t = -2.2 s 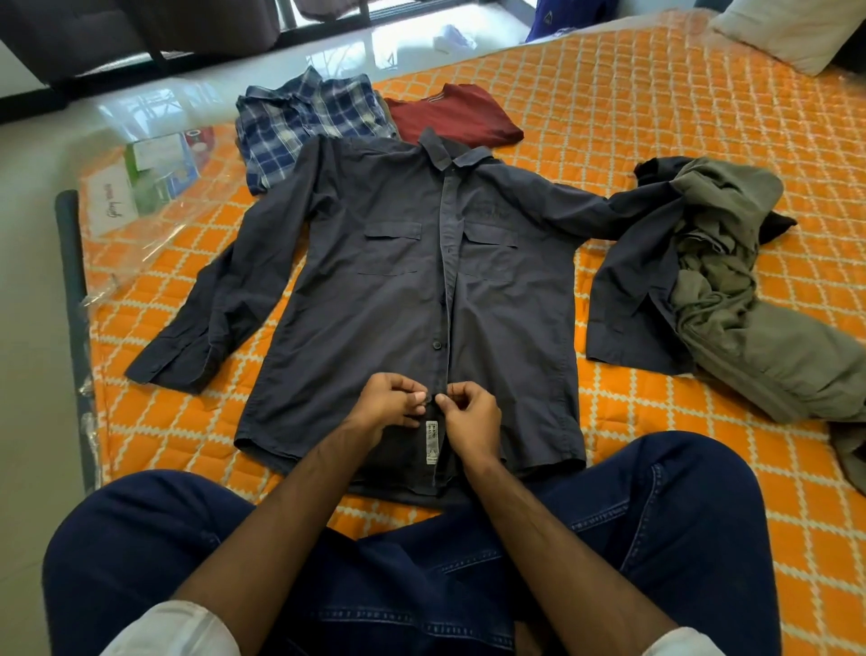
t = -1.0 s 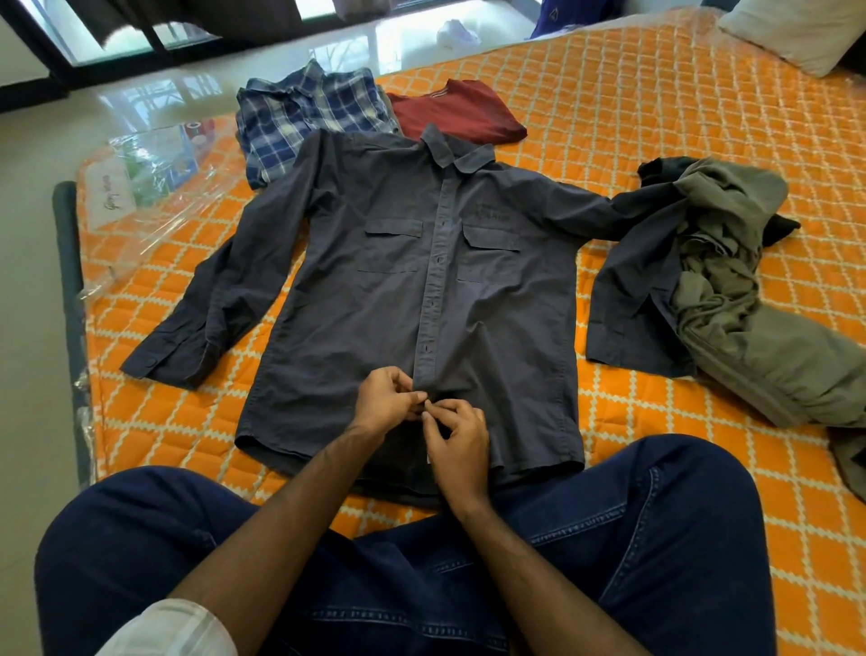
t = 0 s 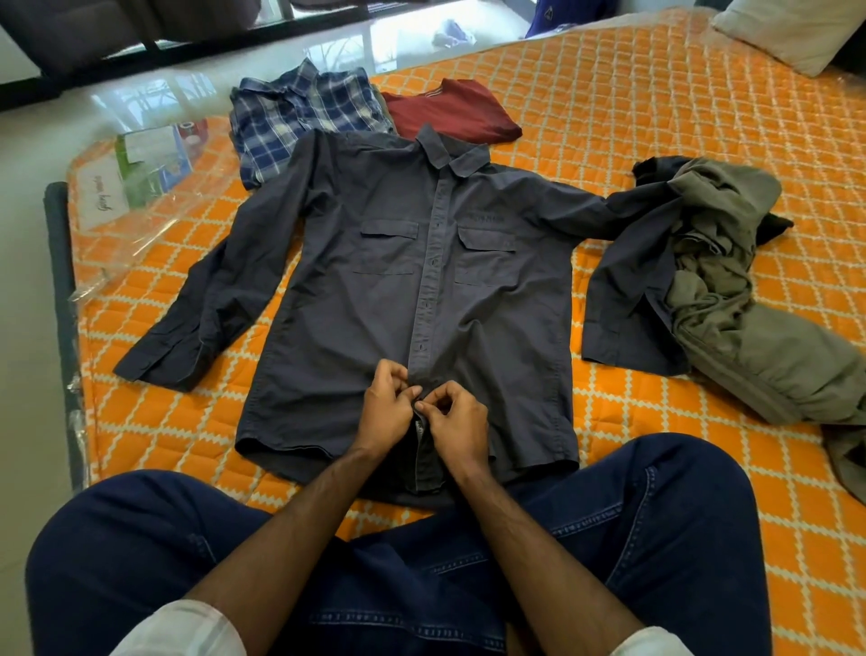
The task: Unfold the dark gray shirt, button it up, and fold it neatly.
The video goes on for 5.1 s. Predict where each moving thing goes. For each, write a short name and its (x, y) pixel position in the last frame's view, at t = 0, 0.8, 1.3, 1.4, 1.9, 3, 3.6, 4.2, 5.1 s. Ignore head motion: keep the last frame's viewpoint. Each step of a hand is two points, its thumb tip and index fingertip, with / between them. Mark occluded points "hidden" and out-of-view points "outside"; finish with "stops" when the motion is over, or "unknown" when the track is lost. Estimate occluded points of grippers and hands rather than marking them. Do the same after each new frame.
left hand: (411, 388)/(405, 381) (423, 389)/(417, 371) (409, 383)/(430, 353) (408, 382)/(425, 343) (431, 355)/(423, 343) (424, 344)/(426, 339) (427, 345)/(433, 339) (423, 347)/(422, 347) (425, 339)/(423, 347)
right hand: (418, 403)/(427, 405) (425, 412)/(439, 404) (421, 342)/(441, 346) (429, 344)/(447, 351) (456, 355)/(455, 355) (430, 347)/(436, 349) (434, 347)/(441, 351) (438, 349)/(432, 345) (429, 350)/(429, 348)

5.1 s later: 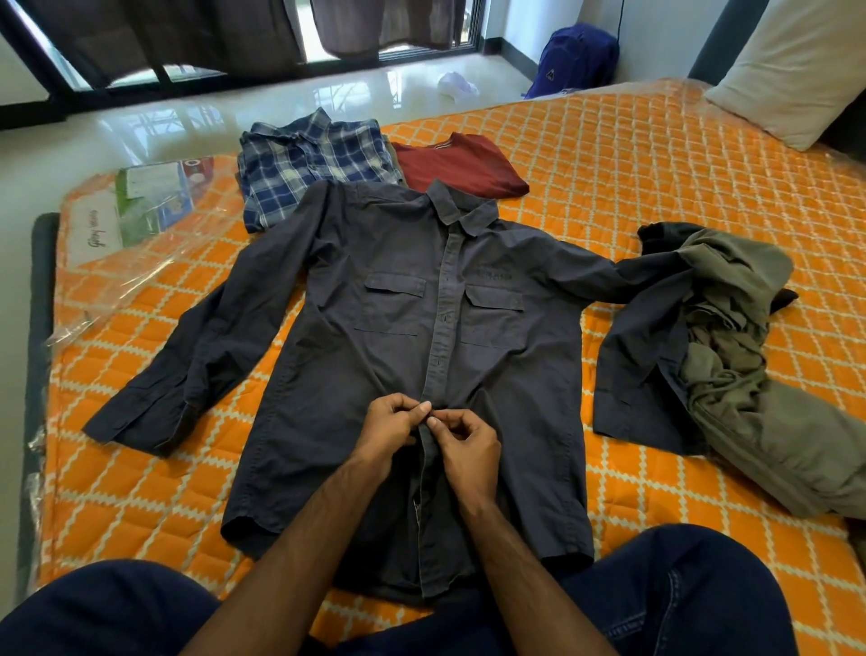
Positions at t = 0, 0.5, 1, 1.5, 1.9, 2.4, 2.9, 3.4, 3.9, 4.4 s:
dark gray button-up shirt: (428, 369) (427, 365) (438, 384) (438, 378) (436, 383) (433, 383) (438, 387) (436, 387) (439, 370) (441, 371)
left hand: (429, 405)/(426, 414) (426, 408)/(426, 394) (441, 370)/(442, 359) (444, 363)/(439, 359) (440, 363)/(439, 362) (438, 364)/(439, 361) (435, 361)/(433, 363) (434, 361)/(432, 342) (432, 333)/(455, 311) (446, 323)/(444, 318)
right hand: (434, 420)/(434, 417) (457, 400)/(451, 395) (458, 369)/(467, 376) (455, 368)/(460, 368) (451, 366)/(456, 365) (452, 368)/(448, 365) (442, 366)/(444, 372) (465, 347)/(456, 368) (444, 317)/(458, 324) (461, 318)/(469, 335)

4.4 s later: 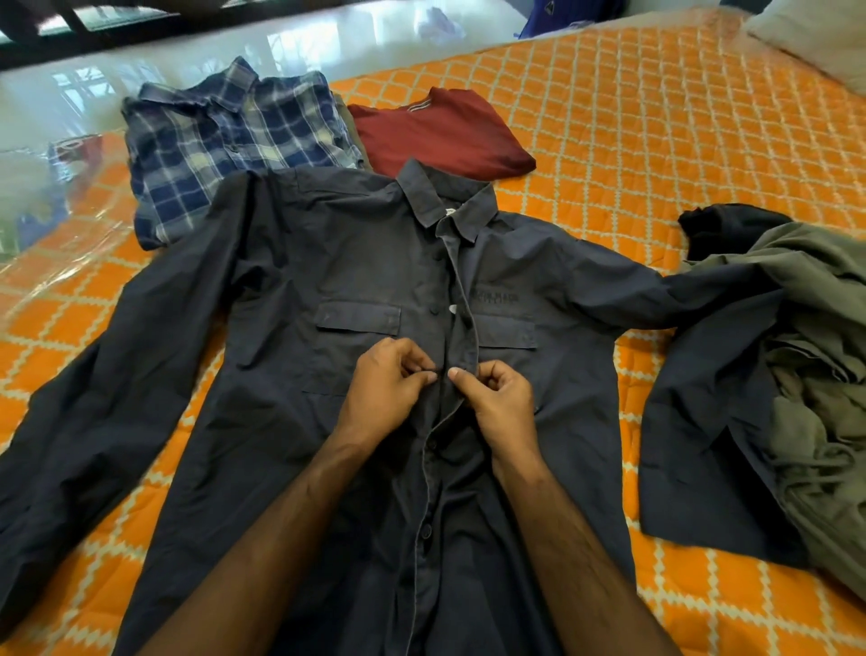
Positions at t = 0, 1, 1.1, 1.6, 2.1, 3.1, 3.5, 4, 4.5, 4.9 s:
dark gray button-up shirt: (426, 446) (421, 459) (418, 462) (418, 460) (420, 434) (420, 429) (420, 425) (418, 417) (418, 413) (419, 398)
left hand: (430, 373)/(427, 368) (429, 363)/(425, 373) (434, 367)/(424, 374) (421, 375)/(412, 356) (430, 348)/(442, 317) (432, 308)/(430, 305) (429, 304)/(429, 302) (437, 287)/(431, 300) (420, 301)/(421, 299) (419, 272)/(429, 251)
right hand: (451, 369)/(463, 389) (440, 379)/(438, 376) (430, 382)/(436, 381) (431, 378)/(434, 381) (431, 294)/(452, 302) (450, 308)/(451, 304) (443, 308)/(451, 294) (440, 306)/(448, 300) (440, 303)/(457, 291) (459, 245)/(464, 241)

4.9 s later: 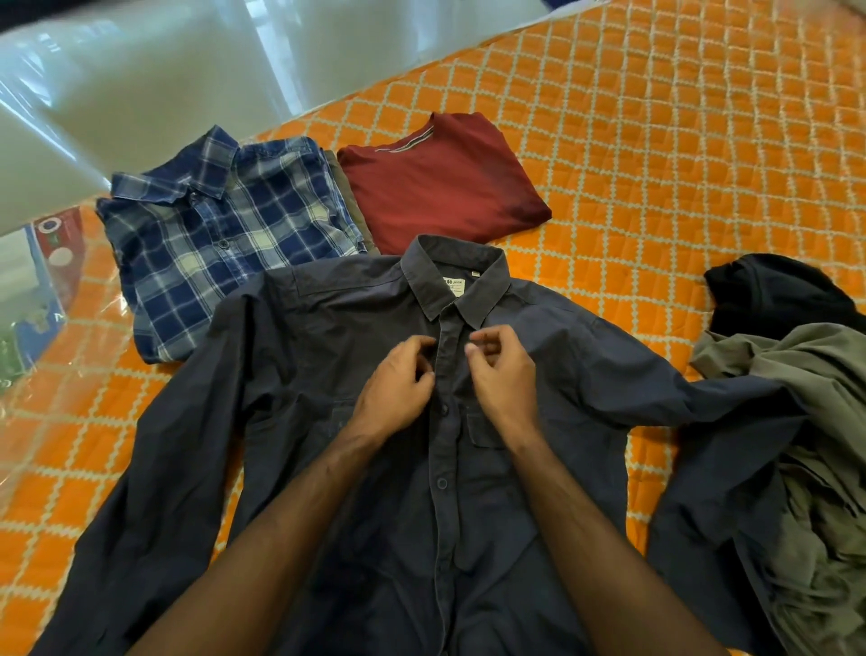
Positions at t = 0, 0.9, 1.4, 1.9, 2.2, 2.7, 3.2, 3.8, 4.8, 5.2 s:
dark gray button-up shirt: (436, 527) (442, 507) (440, 511) (440, 509) (440, 508) (440, 490) (440, 483) (437, 492) stops
left hand: (429, 375)/(438, 346) (446, 346)/(445, 342) (445, 340)/(443, 340) (446, 341)/(445, 338) (441, 346)/(429, 331) (430, 335)/(439, 281) (449, 309)/(448, 286) (450, 317)/(442, 306) (446, 313)/(438, 313) (449, 313)/(442, 313)
right hand: (470, 351)/(475, 345) (454, 350)/(460, 350) (462, 348)/(458, 345) (450, 347)/(454, 351) (453, 347)/(456, 351) (459, 307)/(461, 302) (467, 323)/(486, 307) (468, 326)/(487, 306) (451, 330)/(476, 313) (449, 330)/(473, 308)

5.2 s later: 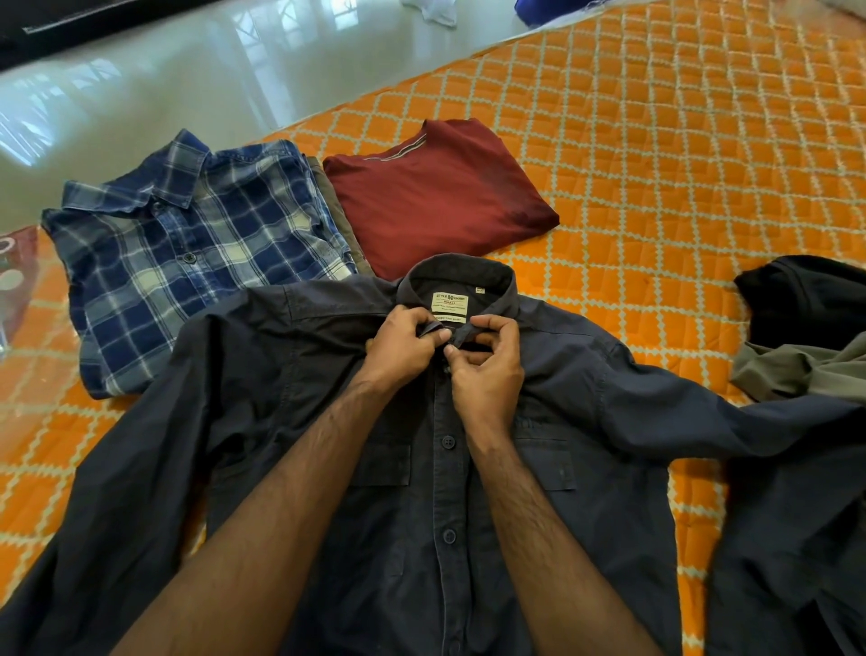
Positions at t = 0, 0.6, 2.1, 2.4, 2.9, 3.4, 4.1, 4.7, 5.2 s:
dark gray button-up shirt: (441, 555) (442, 557) (418, 561) (391, 636) hidden hidden hidden hidden hidden
left hand: (450, 330)/(442, 331) (445, 335)/(447, 340) (294, 323)/(264, 294) (406, 452)/(401, 426) outside unknown
right hand: (450, 349)/(477, 323) (457, 345)/(470, 321) (453, 403)/(428, 389) (388, 351)/(371, 371) unknown

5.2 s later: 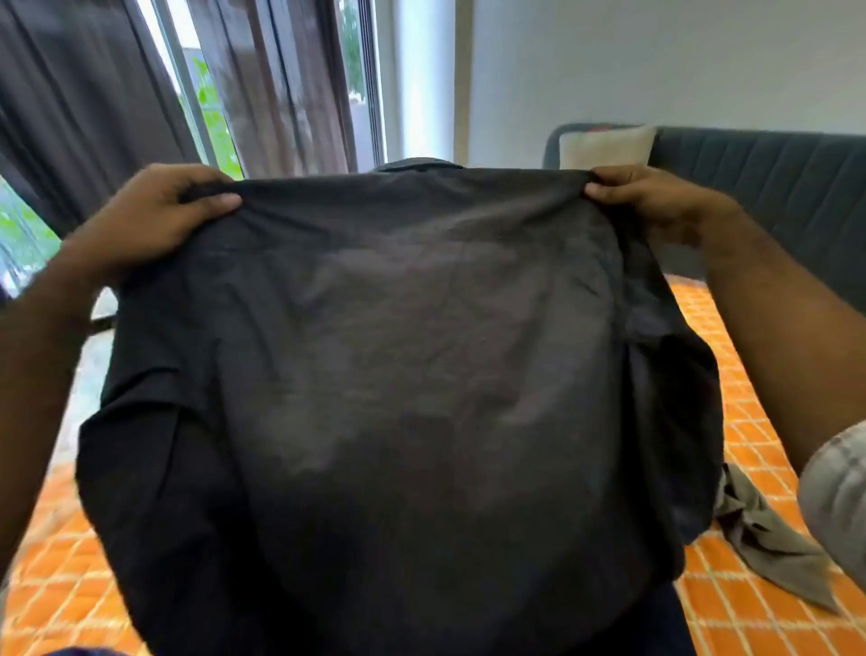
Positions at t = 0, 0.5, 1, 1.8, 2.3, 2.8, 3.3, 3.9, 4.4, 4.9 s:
dark gray button-up shirt: (413, 426) (415, 420) (428, 442) (432, 442) (436, 436) (429, 434) (437, 419) (437, 425) (403, 442) (395, 456)
left hand: (234, 192)/(244, 194) (312, 311)/(304, 312) (424, 421)/(427, 400) (507, 407)/(495, 392) (539, 450)/(539, 419) (525, 449)/(524, 417) (527, 399)/(519, 385) (510, 370)/(510, 363) (431, 383)/(431, 375) (428, 404)/(427, 389)
right hand: (585, 194)/(563, 193) (492, 296)/(494, 296) (473, 415)/(475, 389) (521, 451)/(535, 445) (549, 504)/(553, 495) (547, 498)/(549, 490) (559, 506)/(562, 495) (545, 490)/(539, 444) (449, 542)/(440, 477) (457, 513)/(460, 494)

